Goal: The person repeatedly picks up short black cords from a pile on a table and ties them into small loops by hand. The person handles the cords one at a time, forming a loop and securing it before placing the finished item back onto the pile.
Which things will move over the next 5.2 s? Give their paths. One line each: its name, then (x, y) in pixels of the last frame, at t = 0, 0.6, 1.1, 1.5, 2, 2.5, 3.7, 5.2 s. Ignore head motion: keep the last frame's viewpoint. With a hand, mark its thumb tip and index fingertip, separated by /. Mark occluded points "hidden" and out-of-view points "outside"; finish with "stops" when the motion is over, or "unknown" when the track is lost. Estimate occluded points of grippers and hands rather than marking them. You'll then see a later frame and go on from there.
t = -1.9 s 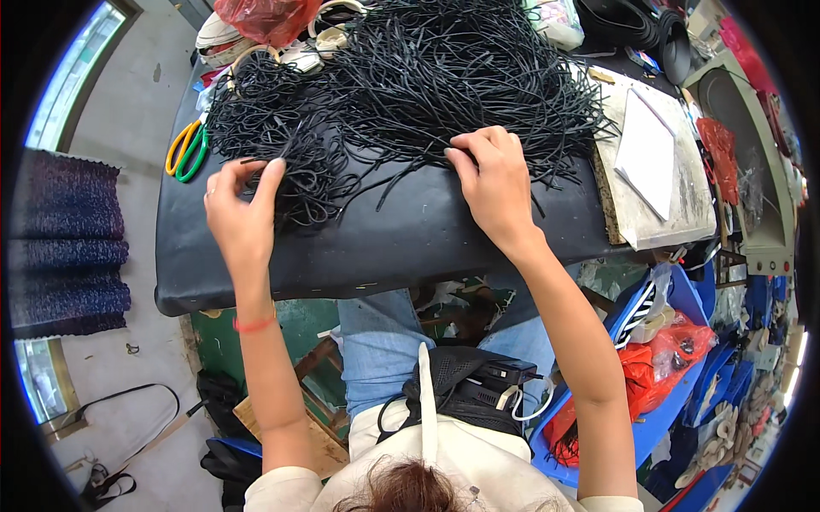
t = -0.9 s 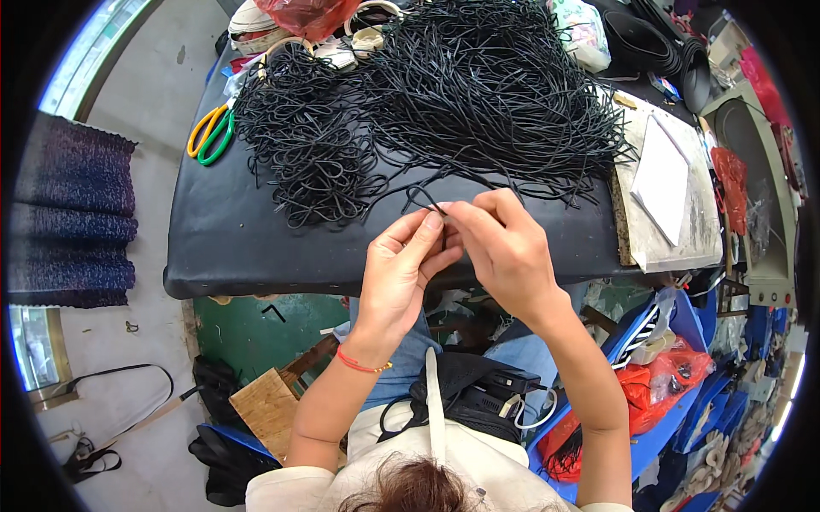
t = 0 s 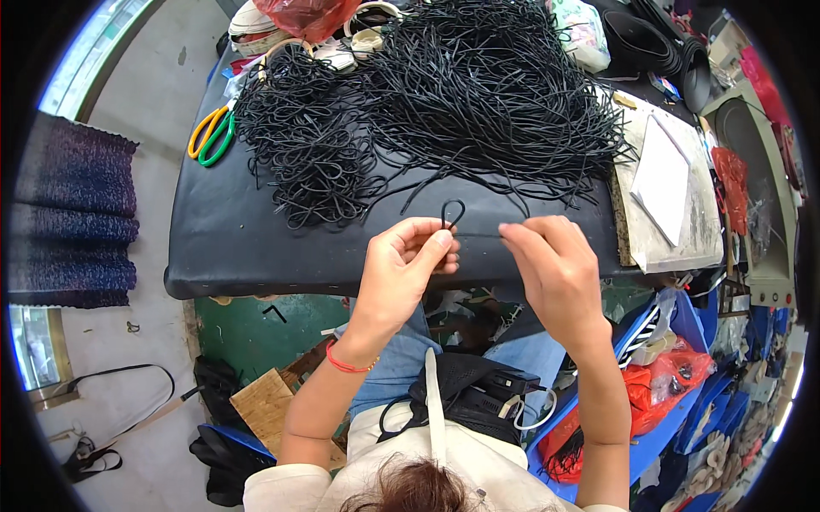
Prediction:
short black cord: (456, 228) (474, 250) (482, 255) (489, 247) (495, 276) (501, 284) (491, 265) (487, 270)
left hand: (451, 238)/(460, 236) (463, 254)/(472, 238) (469, 266)/(470, 247) (478, 260)/(475, 242) (488, 295)/(481, 245) (494, 292)/(489, 278) (486, 268)/(488, 275) (493, 282)/(499, 270)
right hand: (513, 252)/(507, 232) (493, 287)/(478, 267) (479, 271)/(489, 273) (487, 255)/(494, 260) (508, 248)/(502, 248) (515, 255)/(509, 270) (501, 274)/(494, 269) (505, 263)/(496, 258)

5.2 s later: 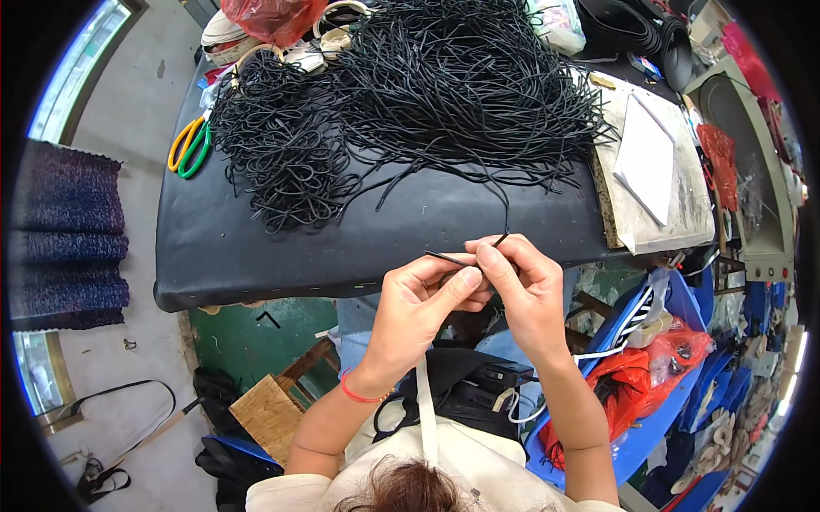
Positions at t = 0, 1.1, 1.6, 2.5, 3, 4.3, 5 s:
short black cord: hidden (461, 177) (434, 196) (417, 212) (448, 230) (468, 257) (467, 251)
left hand: (472, 274)/(479, 261) (430, 191)/(441, 173) (429, 200)/(440, 197) (416, 221)/(427, 219) (435, 237)/(445, 216) (461, 272)/(449, 228) (456, 269)/(460, 258)
right hand: (485, 254)/(475, 250) (484, 185)/(480, 171) (461, 204)/(454, 189) (479, 238)/(478, 224) (471, 254)/(464, 237) (471, 230)/(468, 234) (502, 207)/(488, 216)

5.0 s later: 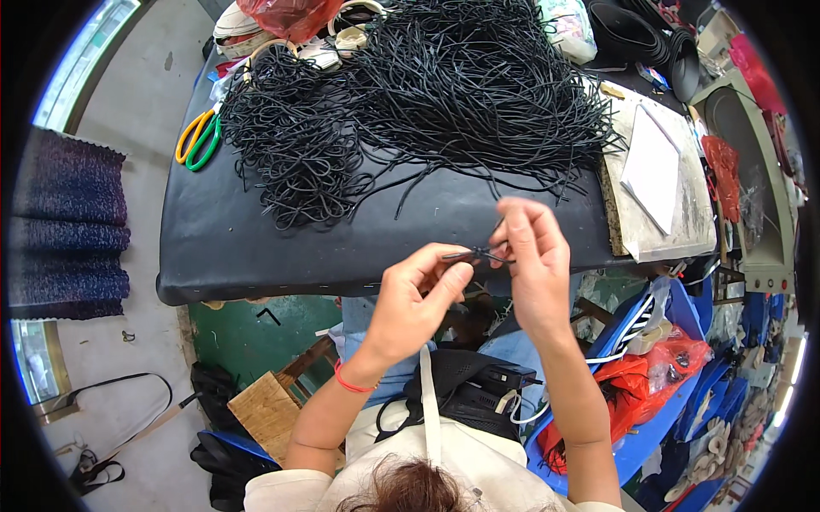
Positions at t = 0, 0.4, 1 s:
right hand: (518, 212)/(503, 221) (488, 257)/(479, 256) (489, 241)/(494, 244)

